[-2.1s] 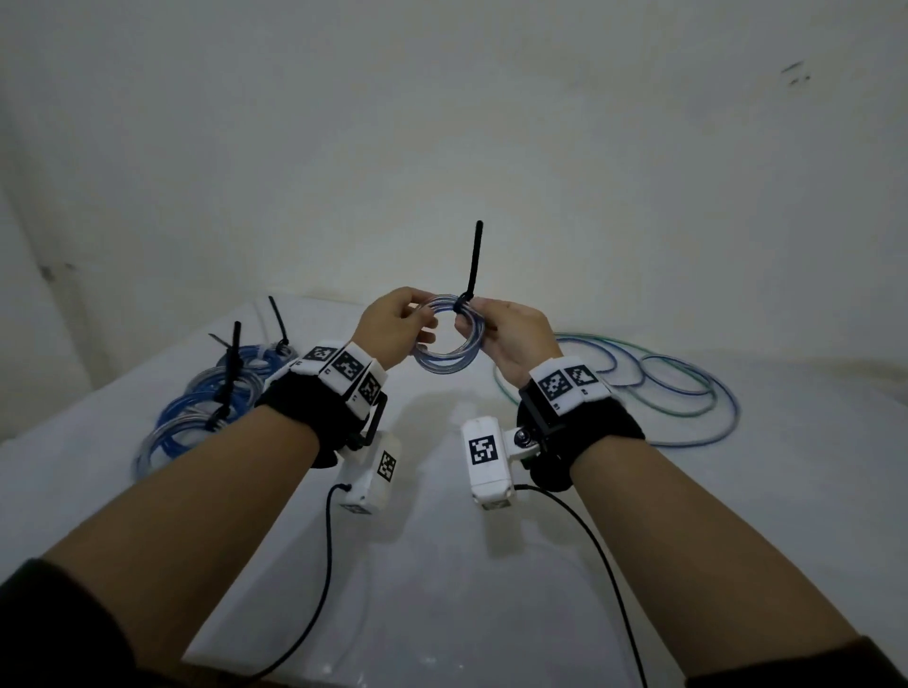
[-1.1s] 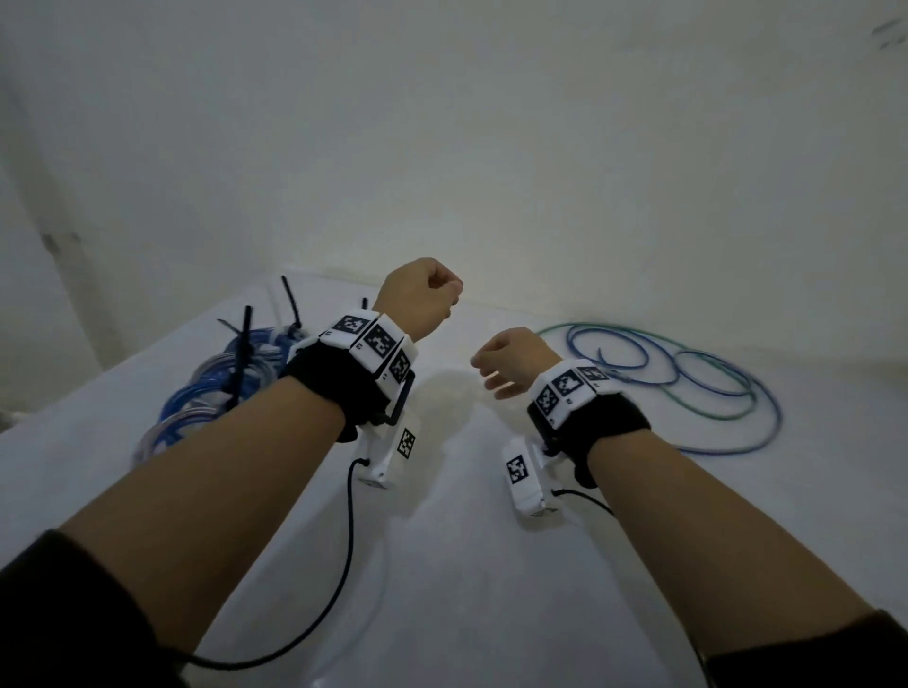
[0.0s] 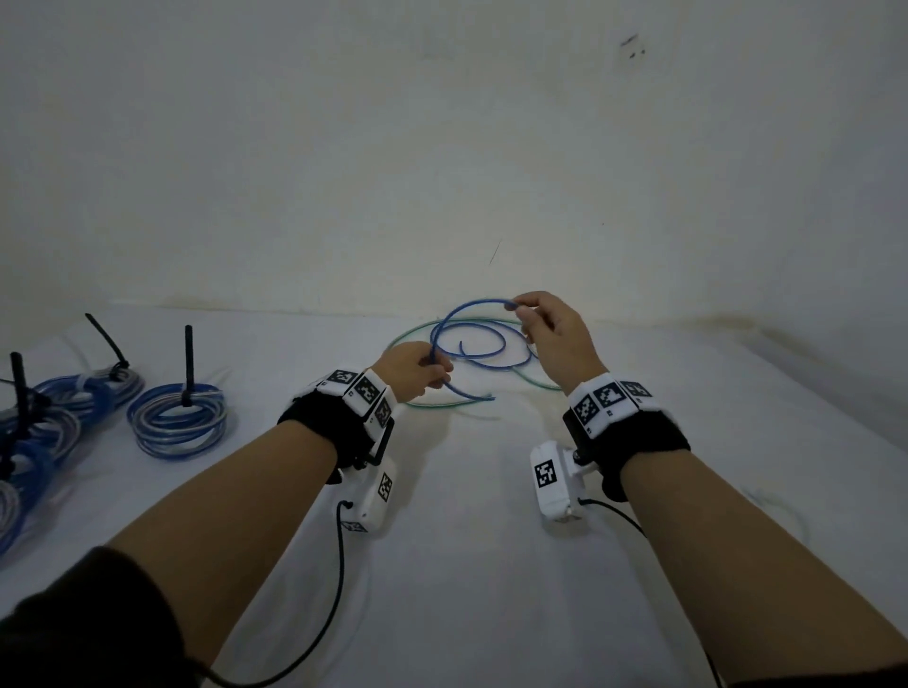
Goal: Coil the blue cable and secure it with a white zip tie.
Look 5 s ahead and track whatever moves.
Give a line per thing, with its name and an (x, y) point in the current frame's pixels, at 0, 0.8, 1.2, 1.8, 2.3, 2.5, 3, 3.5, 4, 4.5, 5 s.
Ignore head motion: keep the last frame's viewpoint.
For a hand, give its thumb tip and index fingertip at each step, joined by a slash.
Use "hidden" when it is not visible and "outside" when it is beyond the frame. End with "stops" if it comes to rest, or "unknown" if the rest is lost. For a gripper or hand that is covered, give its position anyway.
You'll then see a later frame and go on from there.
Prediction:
blue cable: (468, 323) (456, 287) (411, 274) (467, 330) (421, 320) (411, 305) (403, 290) (404, 253) (412, 259) (318, 269) (467, 353)
left hand: (441, 366)/(449, 368) (426, 266)/(444, 257) (431, 273)/(448, 279) (431, 315)/(435, 350) (405, 277)/(398, 312) (385, 268)/(391, 293) (356, 248)/(366, 278) (353, 211)/(368, 220) (426, 278)/(428, 293) (338, 258)/(324, 271) (392, 341)/(367, 374)
right hand: (523, 309)/(510, 306) (510, 330)/(500, 325) (457, 328)/(440, 332) (446, 326)/(451, 329) (467, 302)/(455, 333) (449, 311)/(439, 335) (480, 329)/(482, 328) (486, 340)/(477, 331) (453, 318)/(433, 315) (471, 353)/(477, 348) (503, 299)/(483, 298)

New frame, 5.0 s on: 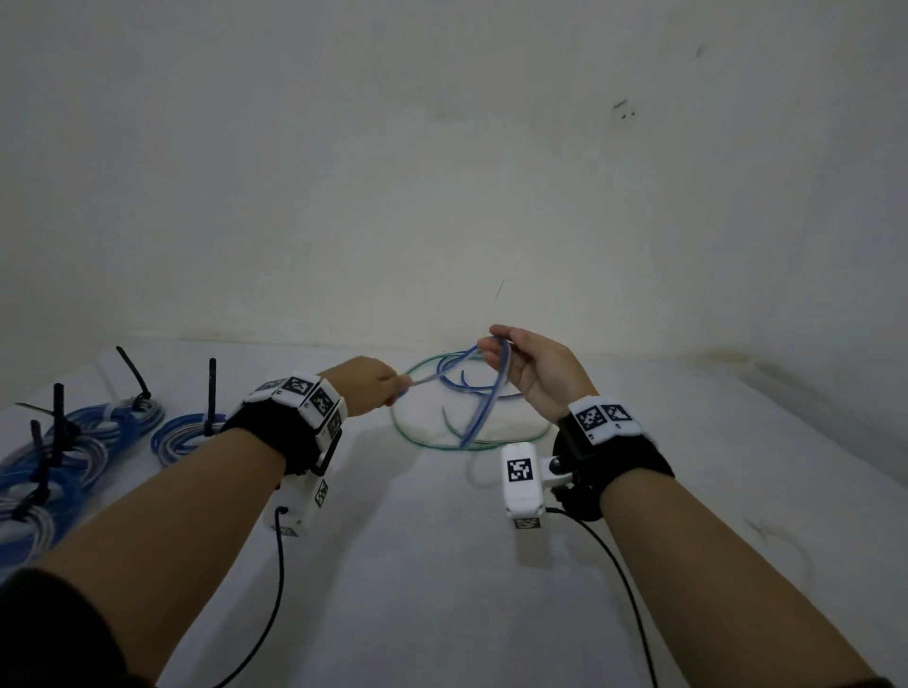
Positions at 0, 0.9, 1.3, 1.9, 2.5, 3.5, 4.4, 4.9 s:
blue cable: (480, 386) (429, 310) (392, 299) (454, 328) (462, 362) (485, 354) (484, 422) (560, 423)
left hand: (407, 374)/(384, 406) (396, 274)/(408, 286) (341, 265)/(363, 277) (439, 316)/(448, 341) (451, 313)/(460, 340) (475, 320)/(501, 334) (466, 324)/(481, 396) (546, 374)/(560, 396)
right hand: (512, 335)/(493, 335) (485, 352)/(478, 355) (498, 394)/(507, 387) (462, 349)/(449, 351) (489, 348)/(484, 345) (497, 381)/(483, 382) (477, 373)/(477, 378) (574, 370)/(574, 376)

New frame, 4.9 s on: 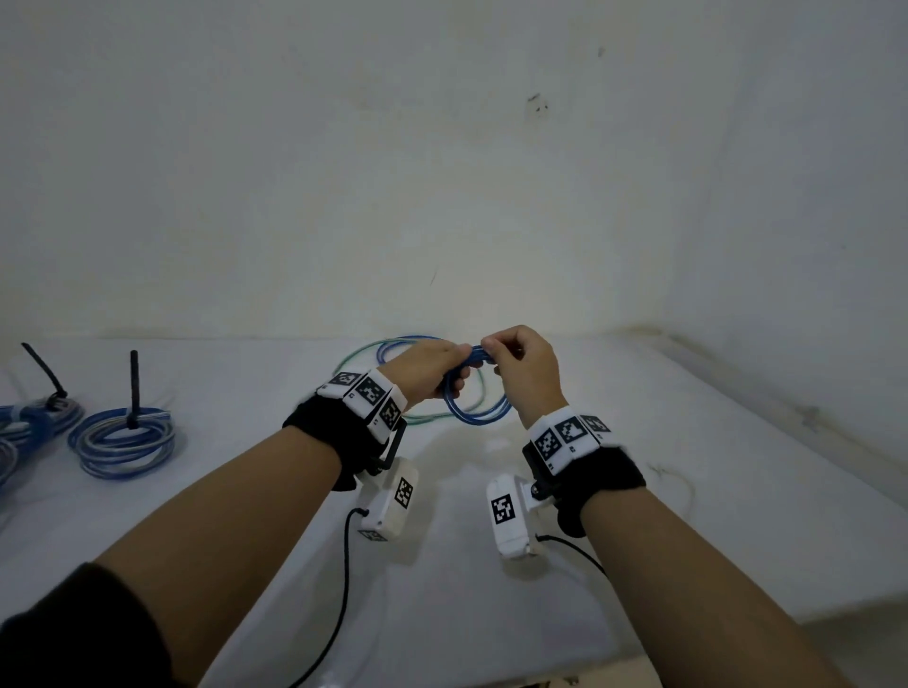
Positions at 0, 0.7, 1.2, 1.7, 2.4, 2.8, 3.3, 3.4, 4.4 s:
blue cable: (478, 387) (640, 405) (612, 385) (551, 366) (395, 355) (346, 351) (345, 353) (343, 354) (334, 364)
white zip tie: hidden hidden (658, 480) (628, 428) (425, 296) (372, 286) (352, 301) (351, 297) (344, 312)
left hand: (464, 344)/(477, 362) (629, 358)/(640, 390) (600, 348)/(610, 373) (534, 329)/(550, 352) (374, 307)/(384, 339) (335, 307)/(342, 326) (343, 303)/(348, 308) (339, 301)/(343, 302) (336, 310)/(338, 312)
right hand: (490, 339)/(489, 345) (652, 368)/(650, 374) (650, 471)/(634, 466) (636, 416)/(626, 418) (416, 315)/(411, 317) (368, 292)/(360, 314) (360, 290)/(352, 309) (360, 296)/(356, 302) (350, 321)/(347, 326)

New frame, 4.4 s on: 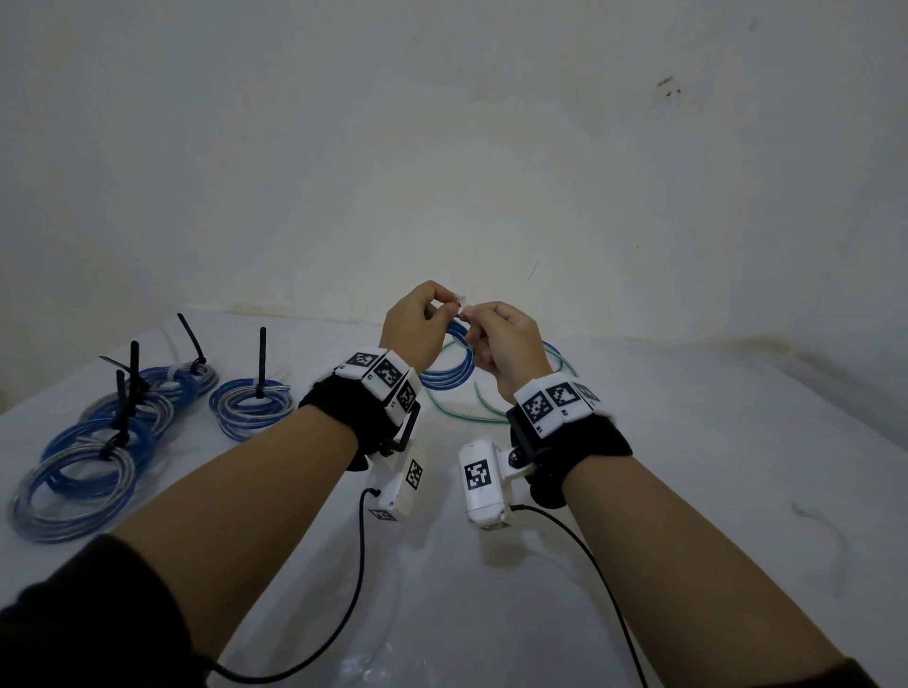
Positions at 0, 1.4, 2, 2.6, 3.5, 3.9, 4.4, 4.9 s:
blue cable: (445, 356) (404, 365) (358, 360) (381, 362) (416, 375) (420, 366) (420, 371) (410, 365)
white zip tie: (461, 305) (429, 329) (377, 315) (406, 320) (443, 332) (437, 330) (435, 334) (429, 312)
left hand: (451, 303)/(454, 305) (415, 316)/(423, 320) (355, 303)/(360, 304) (390, 307)/(395, 309) (425, 322)/(433, 327) (423, 314)/(426, 321) (422, 316)/(426, 323) (410, 320)/(416, 320)
right hand: (467, 315)/(465, 320) (428, 307)/(430, 311) (379, 304)/(381, 327) (409, 312)/(410, 324) (454, 302)/(452, 305) (438, 302)/(445, 312) (429, 308)/(432, 319) (414, 300)/(418, 311)

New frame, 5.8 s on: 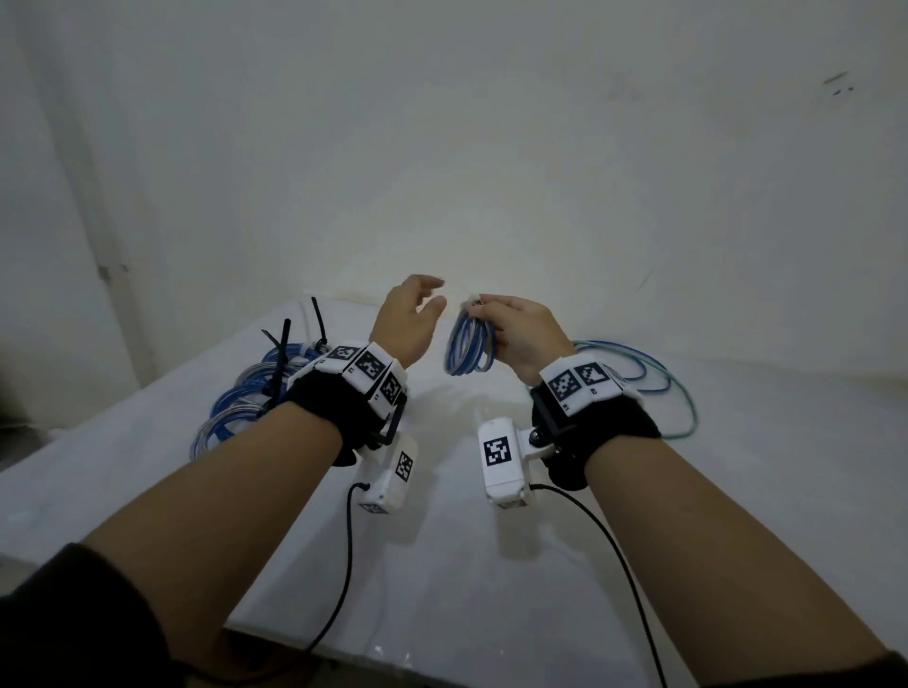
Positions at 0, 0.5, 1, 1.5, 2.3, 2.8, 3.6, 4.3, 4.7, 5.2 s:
blue cable: (470, 340) (377, 348) (371, 384) stops
white zip tie: (471, 302) (406, 314) (387, 342) (369, 369) stops
blue cable: (627, 365) (627, 365) (627, 365) (627, 365) (609, 334) (608, 334) (625, 332) (620, 337) (612, 343) (632, 341)
left hand: (438, 295)/(444, 283) (373, 327)/(373, 330) (399, 276)/(405, 276) (564, 316)/(564, 321) (573, 326)/(570, 326) (567, 305)/(562, 307) (587, 281)/(585, 289) (576, 289)/(584, 299) (568, 296)/(573, 310) (571, 307)/(578, 331)
right hand: (471, 312)/(469, 307) (401, 360)/(402, 352) (399, 371)/(407, 383) (618, 374)/(623, 378) (612, 352)/(609, 350) (621, 304)/(606, 300) (623, 293)/(622, 286) (628, 284)/(618, 285) (609, 297)/(605, 277) (634, 297)/(645, 267)

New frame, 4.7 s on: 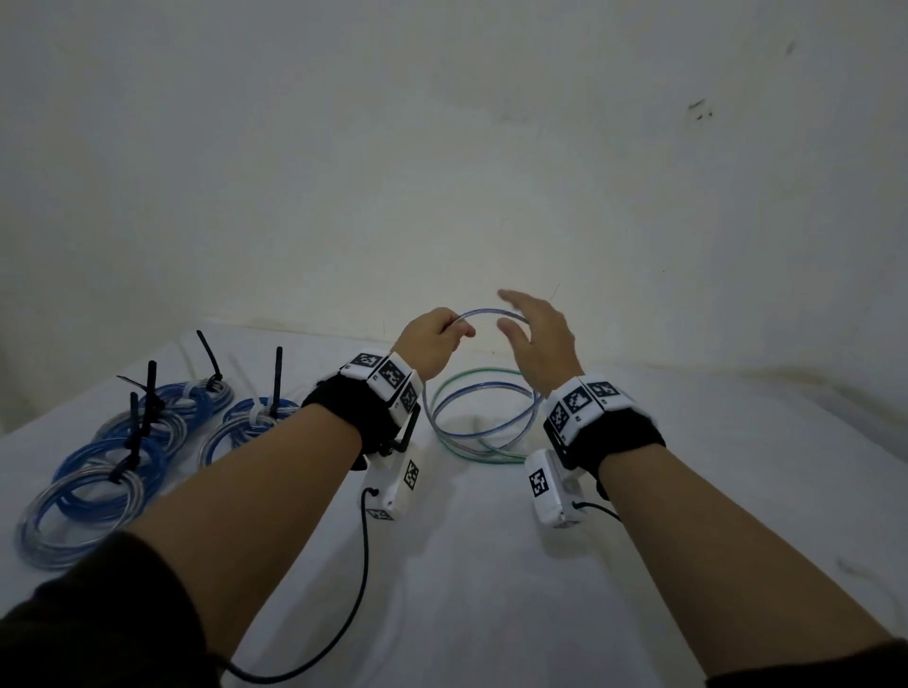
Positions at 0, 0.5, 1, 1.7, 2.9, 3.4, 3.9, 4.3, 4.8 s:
blue cable: (484, 372) (496, 370) (489, 378) (511, 354) (470, 326) (461, 347) (468, 331) (509, 348) (501, 349)
left hand: (462, 318)/(469, 332) (465, 329)/(472, 353) (473, 339)/(484, 359) (473, 331)/(484, 353) (472, 280)/(489, 290) (450, 301)/(455, 318) (423, 317)/(420, 329) (485, 344)/(468, 372) (499, 321)/(474, 341)
right hand: (503, 317)/(499, 297) (528, 316)/(537, 285) (521, 329)/(526, 288) (543, 304)/(533, 306) (489, 346)/(472, 326) (484, 353)/(483, 353) (514, 338)/(514, 334) (552, 342)/(550, 330) (515, 331)/(510, 335)

